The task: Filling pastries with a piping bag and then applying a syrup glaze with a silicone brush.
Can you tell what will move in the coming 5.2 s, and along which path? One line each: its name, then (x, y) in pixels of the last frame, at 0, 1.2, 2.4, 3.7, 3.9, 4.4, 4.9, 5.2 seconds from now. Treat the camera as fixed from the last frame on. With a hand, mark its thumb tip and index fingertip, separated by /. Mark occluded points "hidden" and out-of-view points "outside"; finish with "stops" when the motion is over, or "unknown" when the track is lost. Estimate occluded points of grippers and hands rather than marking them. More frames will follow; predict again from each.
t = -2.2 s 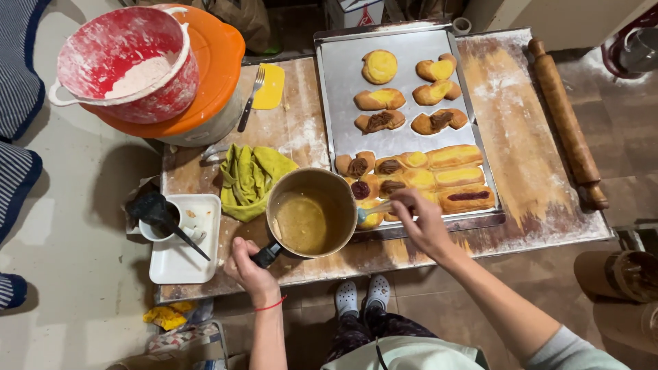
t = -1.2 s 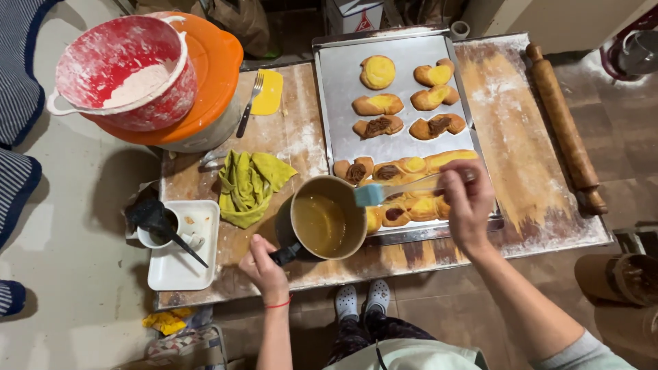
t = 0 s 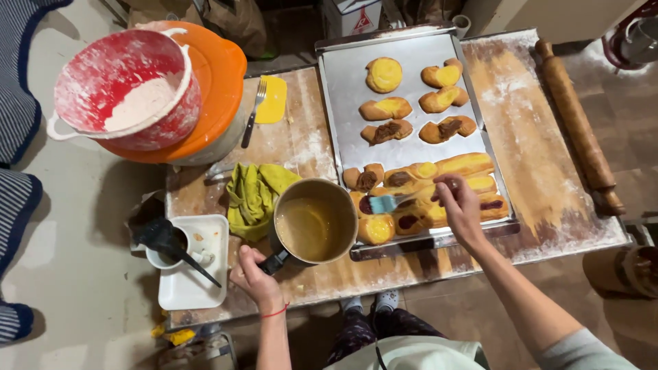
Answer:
metal saucepan with black handle: (315, 222) (305, 221) (313, 219) (317, 215) (325, 215) (359, 217) (348, 218) (336, 218)
blue silicone brush with clear handle: (403, 199) (389, 204) (389, 201) (406, 202) (419, 188) (376, 205) (408, 191) (416, 177)
left hand: (242, 248)/(262, 263) (225, 255)/(245, 270) (236, 250)/(254, 269) (241, 243)/(261, 258) (250, 240)/(270, 255) (281, 231)/(298, 252) (276, 234)/(291, 253) (266, 237)/(281, 254)
right hand: (442, 186)/(439, 182) (417, 188)/(418, 184) (409, 193)/(411, 187) (419, 198)/(423, 192) (443, 181)/(444, 176) (395, 193)/(394, 185) (463, 168)/(457, 167) (468, 159)/(460, 160)

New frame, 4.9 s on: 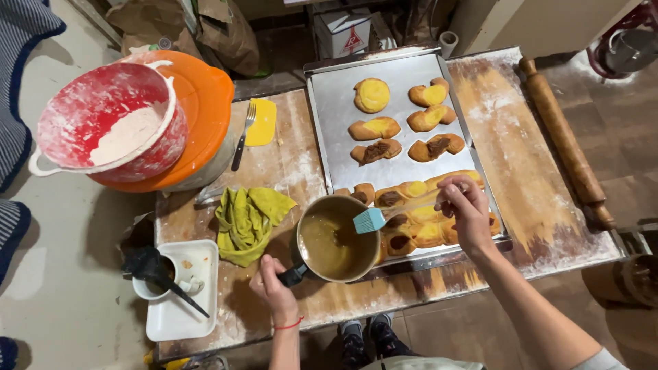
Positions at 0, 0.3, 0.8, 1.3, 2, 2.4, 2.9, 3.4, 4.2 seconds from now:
metal saucepan with black handle: (337, 238) (326, 238) (314, 243) (313, 244) (312, 244) (312, 244) (309, 243) stops
blue silicone brush with clear handle: (396, 210) (406, 194) (399, 181) (399, 177) (399, 181) (396, 186) (398, 180) (361, 189) (365, 177)
left hand: (265, 257)/(280, 276) (255, 261)/(270, 277) (242, 271)/(261, 286) (241, 272)/(259, 289) (239, 274)/(258, 288) (238, 273)/(257, 287) (234, 275)/(253, 291) (228, 282)/(249, 295) (229, 281)/(251, 292)
right hand: (450, 186)/(444, 185) (456, 175)/(448, 176) (437, 163)/(431, 163) (433, 153)/(428, 155) (423, 165)/(423, 163) (417, 174)/(418, 172) (418, 170)/(420, 167) (372, 175)/(375, 172) (380, 160)/(384, 157)

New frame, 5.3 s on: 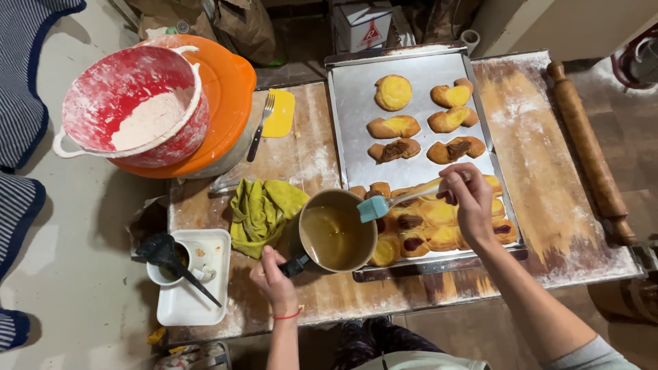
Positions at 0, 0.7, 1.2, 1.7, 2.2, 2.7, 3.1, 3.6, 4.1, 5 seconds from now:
metal saucepan with black handle: (337, 231) (320, 238) (321, 239) (327, 236) (335, 236) (351, 233) (386, 230) (432, 224) (401, 227) (378, 235)
blue silicone brush with clear handle: (399, 199) (387, 181) (406, 192) (431, 184) (441, 192) (458, 189) (496, 178) (463, 216) (474, 185) (470, 186)
left hand: (266, 248)/(283, 267) (247, 260)/(264, 278) (246, 261)/(265, 278) (252, 258)/(268, 275) (259, 253)/(276, 268) (275, 247)/(290, 264) (317, 251)/(334, 269) (362, 240)/(378, 259) (335, 246)/(349, 264) (309, 263)/(326, 278)
right hand: (451, 174)/(445, 174) (416, 160)/(413, 161) (445, 174)/(441, 175) (478, 173)/(473, 172) (487, 181)/(481, 181) (501, 179)/(497, 178) (558, 158)/(551, 159) (479, 206)/(475, 199) (529, 164)/(521, 165) (508, 174)/(503, 172)

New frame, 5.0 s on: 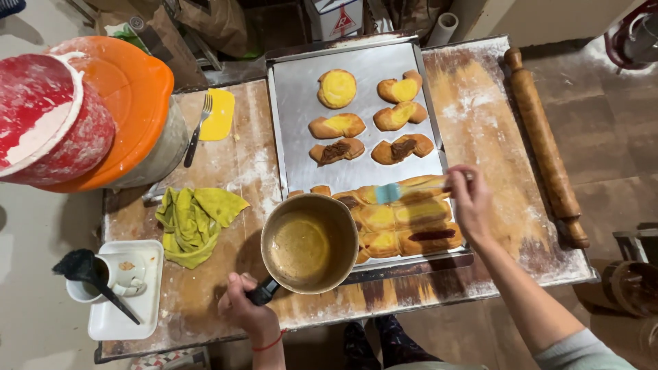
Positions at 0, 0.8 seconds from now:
metal saucepan with black handle: (309, 244) (339, 231)
blue silicone brush with clear handle: (413, 188) (474, 183)
left hand: (230, 277)/(251, 291) (262, 252)/(280, 268)
right hand: (450, 175)/(447, 173) (518, 168)/(514, 170)

